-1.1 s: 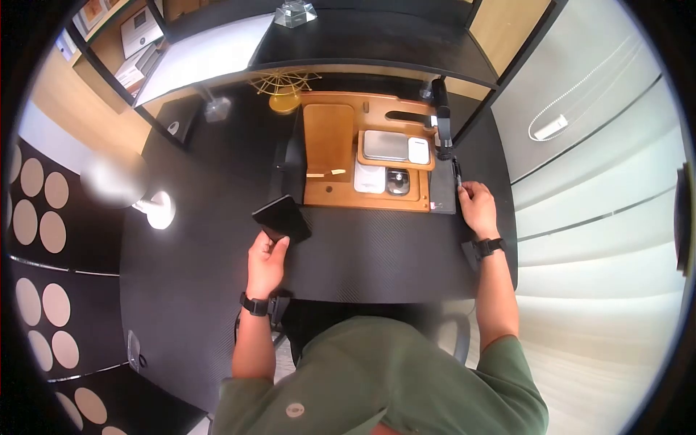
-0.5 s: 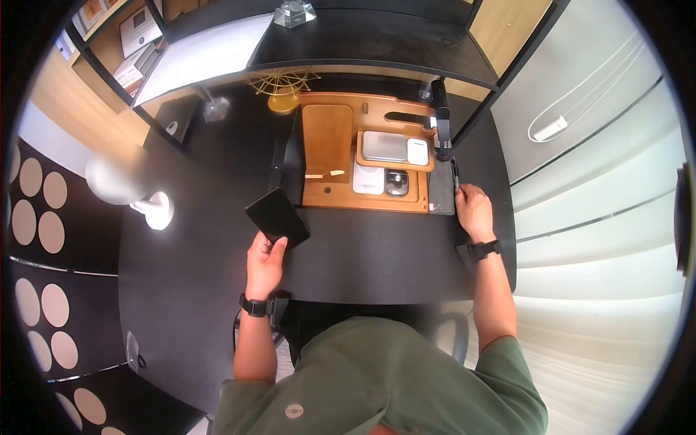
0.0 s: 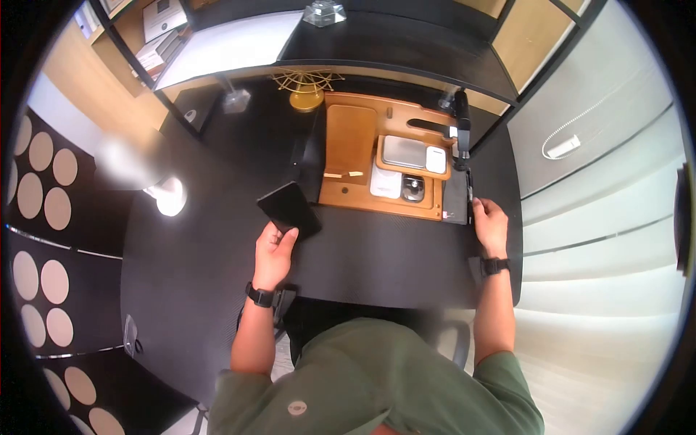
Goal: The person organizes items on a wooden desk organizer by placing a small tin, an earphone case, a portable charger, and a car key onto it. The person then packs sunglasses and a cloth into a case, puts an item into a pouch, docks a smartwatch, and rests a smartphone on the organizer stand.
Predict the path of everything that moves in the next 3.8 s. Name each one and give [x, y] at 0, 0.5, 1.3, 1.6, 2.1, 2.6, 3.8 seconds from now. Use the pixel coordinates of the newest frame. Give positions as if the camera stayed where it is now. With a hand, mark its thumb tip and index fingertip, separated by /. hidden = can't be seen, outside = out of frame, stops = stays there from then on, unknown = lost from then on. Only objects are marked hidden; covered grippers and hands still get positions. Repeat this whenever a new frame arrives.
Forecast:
black smartphone: [288, 211] [311, 141] [328, 137] [336, 134] [340, 135] [344, 135] [345, 137]
left hand: [294, 229]/[294, 218] [309, 161]/[311, 149] [321, 158]/[310, 155] [326, 158]/[317, 148] [331, 157]/[320, 149] [332, 156]/[322, 161] [334, 159]/[329, 158]
right hand: [477, 200]/[479, 202] [484, 209]/[482, 210] stops

